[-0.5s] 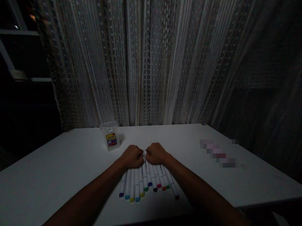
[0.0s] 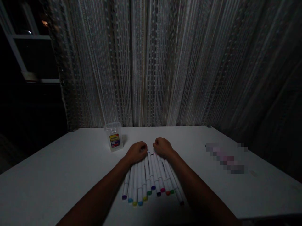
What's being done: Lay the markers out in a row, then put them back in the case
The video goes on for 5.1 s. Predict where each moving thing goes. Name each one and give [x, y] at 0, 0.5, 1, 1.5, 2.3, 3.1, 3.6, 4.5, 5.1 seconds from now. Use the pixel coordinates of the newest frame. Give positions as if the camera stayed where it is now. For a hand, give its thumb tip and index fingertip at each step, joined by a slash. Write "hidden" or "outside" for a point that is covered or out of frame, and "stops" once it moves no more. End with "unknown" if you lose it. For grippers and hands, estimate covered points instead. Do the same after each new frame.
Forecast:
left hand: [146, 150]/[147, 150] [147, 157]/[151, 155] [148, 156]/[151, 154] [145, 154]/[147, 152] [151, 156]/[150, 150] [150, 157]/[148, 152] [150, 158]/[150, 152] [146, 152]/[145, 154] [144, 151]/[144, 151]
right hand: [155, 144]/[155, 146] [162, 153]/[163, 154] [162, 152]/[161, 152] [158, 152]/[159, 151] [157, 153]/[159, 150] [155, 153]/[158, 151] [153, 159]/[156, 150] [150, 166]/[152, 152] [141, 169]/[145, 152]

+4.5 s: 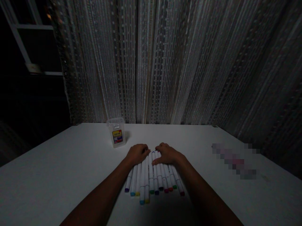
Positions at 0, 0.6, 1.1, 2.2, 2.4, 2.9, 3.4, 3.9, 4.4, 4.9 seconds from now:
bunch of white markers with colored ends: [152, 175] [152, 175] [150, 175] [151, 167] stops
left hand: [149, 150]/[148, 152] [147, 148]/[147, 149] [145, 147]/[146, 148] [146, 145]/[147, 146] [149, 148]/[148, 146] [151, 148]/[150, 147] [148, 149]/[148, 148] [149, 148]/[150, 146] [148, 150]/[149, 147] [151, 152]/[150, 146]
right hand: [153, 165]/[155, 150] [144, 168]/[147, 149] [140, 164]/[144, 149] [151, 148]/[153, 144] [151, 149]/[154, 143] [153, 147]/[155, 145] [154, 148]/[156, 145] [154, 144]/[155, 143] [154, 149]/[154, 145] [154, 150]/[154, 145]

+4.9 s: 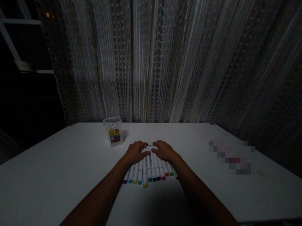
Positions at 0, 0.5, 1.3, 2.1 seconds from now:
right hand: [152, 148]/[152, 144] [159, 143]/[161, 142] [161, 144]/[160, 141] [160, 145]/[158, 143]

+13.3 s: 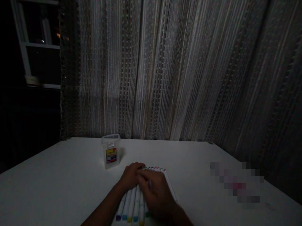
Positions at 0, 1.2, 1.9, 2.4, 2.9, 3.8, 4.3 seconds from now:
bunch of white markers with colored ends: [140, 198] [149, 193] stops

